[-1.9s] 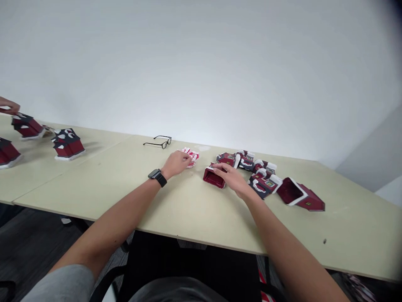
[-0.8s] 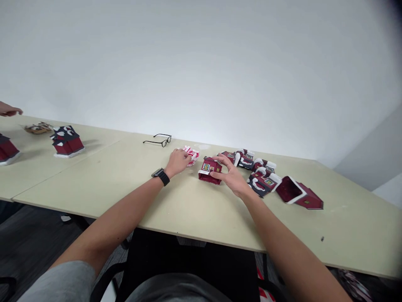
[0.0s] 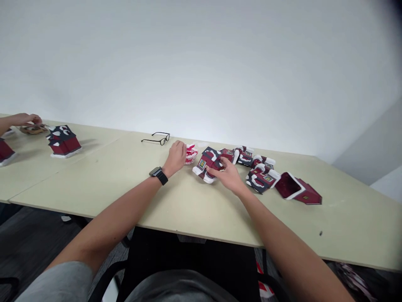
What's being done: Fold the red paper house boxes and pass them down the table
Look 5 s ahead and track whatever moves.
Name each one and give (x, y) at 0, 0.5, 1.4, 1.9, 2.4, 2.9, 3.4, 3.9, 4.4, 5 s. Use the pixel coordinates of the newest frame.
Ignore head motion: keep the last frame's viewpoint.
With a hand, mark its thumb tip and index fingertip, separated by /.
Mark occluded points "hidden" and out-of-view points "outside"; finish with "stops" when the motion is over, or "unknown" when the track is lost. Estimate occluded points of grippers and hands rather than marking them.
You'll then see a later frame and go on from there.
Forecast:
small red and white decoration: hidden hidden hidden (202, 167) (206, 161) stops
left hand: (186, 145)/(185, 153) (210, 161)/(205, 160) (202, 165)/(210, 162) (199, 159)/(204, 162) (202, 159)/(206, 159) (203, 159)/(206, 160) (199, 158)/(204, 162) (199, 157)/(204, 161) (203, 159)/(204, 161) (197, 159)/(205, 162)
right hand: (207, 169)/(213, 161) (207, 166)/(212, 165) (209, 164)/(214, 164) (209, 164)/(209, 163) (207, 167)/(208, 164) stops

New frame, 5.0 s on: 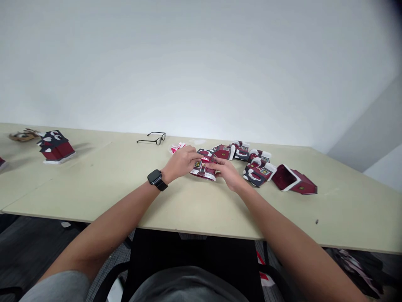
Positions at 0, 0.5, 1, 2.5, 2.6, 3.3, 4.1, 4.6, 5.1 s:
red paper house box: (205, 164) (206, 163) (206, 162) (201, 168) (201, 168) (200, 170) (170, 175) (74, 158) (44, 155)
left hand: (194, 157)/(202, 160) (194, 157)/(201, 158) (197, 156)/(202, 157) (205, 160)/(203, 159) (204, 160)/(202, 159) (201, 169)/(202, 160) (175, 170)/(173, 155) (73, 156)/(67, 147) (90, 134)/(73, 118)
right hand: (204, 165)/(203, 163) (204, 164)/(204, 160) (204, 163)/(204, 160) (201, 166)/(201, 162) (201, 167)/(201, 164) (199, 169)/(203, 166) (204, 158)/(196, 166) (203, 163)/(196, 167) (209, 160)/(206, 158)

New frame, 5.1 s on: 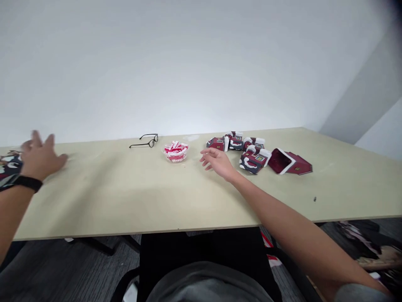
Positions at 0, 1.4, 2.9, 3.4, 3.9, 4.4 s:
red paper house box: (254, 160) (215, 163) (209, 161) (203, 164) stops
small red and white decoration: hidden hidden (179, 148) (201, 154) stops
left hand: (75, 148)/(54, 134) (174, 150)/(170, 158) (175, 148)/(180, 149) (199, 154)/(201, 154) (198, 157)/(201, 155) (198, 159)/(201, 159)
right hand: (203, 156)/(200, 155) (217, 176)/(216, 149) (206, 164)/(216, 142) (208, 160)/(204, 153) (210, 159)/(202, 157) (210, 159)/(201, 156)

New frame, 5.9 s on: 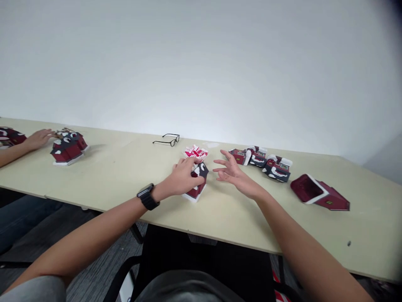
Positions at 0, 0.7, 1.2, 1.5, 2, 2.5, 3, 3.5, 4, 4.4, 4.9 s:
red paper house box: (196, 180) (101, 140) stops
red paper house box: (277, 168) (277, 168) (277, 168) (279, 167) (272, 166) (276, 166) (278, 157) (232, 174) stops
small red and white decoration: hidden hidden hidden hidden hidden hidden (198, 149) (212, 156) (220, 161) (227, 163) (227, 160)
left hand: (203, 178)/(202, 165) (140, 149)/(134, 141) (204, 145)/(204, 144) (203, 151)/(200, 158) (199, 153)/(197, 160) (196, 152)/(195, 158) (197, 151)/(202, 149) (210, 157)/(215, 156) (219, 163)/(224, 162) (225, 164)/(230, 161) (224, 161)/(229, 159)
right hand: (217, 173)/(220, 151) (220, 164)/(219, 155) (241, 162)/(239, 154) (255, 166)/(262, 153) (260, 164)/(268, 156) (268, 170)/(280, 158) (280, 153)/(296, 144) (231, 163)/(236, 151) (227, 174)/(231, 158) (234, 171)/(229, 163) (237, 169)/(230, 163)

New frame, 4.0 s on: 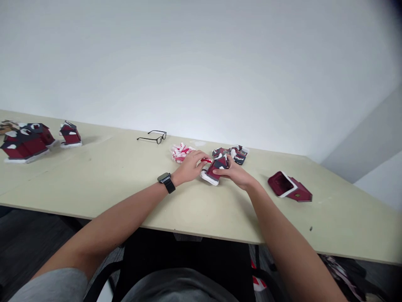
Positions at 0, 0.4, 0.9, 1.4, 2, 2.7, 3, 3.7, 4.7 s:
red paper house box: (215, 169) (217, 170) (218, 170) (219, 169) (223, 170) (221, 169) (221, 170) (220, 169) (186, 177)
small red and white decoration: (207, 160) (213, 162) (214, 159) (216, 160) (218, 160) (218, 160) (218, 161) (218, 161) hidden
left hand: (206, 162)/(210, 161) (212, 162)/(216, 160) (211, 160)/(216, 158) (211, 162)/(218, 161) (213, 161)/(220, 158) (211, 161)/(220, 161) (210, 162)/(220, 163) (213, 160)/(219, 164) (194, 173)/(193, 162)
right hand: (214, 172)/(217, 157) (220, 169)/(215, 162) (223, 168)/(216, 162) (224, 167)/(215, 162) (230, 168)/(217, 161) (228, 166)/(215, 162) (227, 168)/(215, 162) (227, 166)/(214, 162) (206, 175)/(205, 154)

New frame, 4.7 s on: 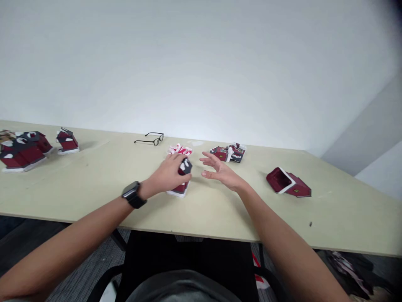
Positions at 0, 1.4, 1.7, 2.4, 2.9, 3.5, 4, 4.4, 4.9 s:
red paper house box: (181, 178) (82, 144) stops
red paper house box: (220, 154) (218, 153) (214, 154) (211, 157) (196, 174) (195, 173) (201, 168) stops
small red and white decoration: hidden hidden hidden hidden hidden (186, 155) (195, 164) (196, 168) (197, 168)
right hand: (201, 175)/(201, 153) (222, 160)/(221, 152) (216, 161)/(214, 154) (210, 166)/(208, 161) (208, 160)/(208, 162) (198, 172)/(204, 156) (200, 174)/(206, 156) (201, 176)/(204, 160) (201, 176)/(204, 160)

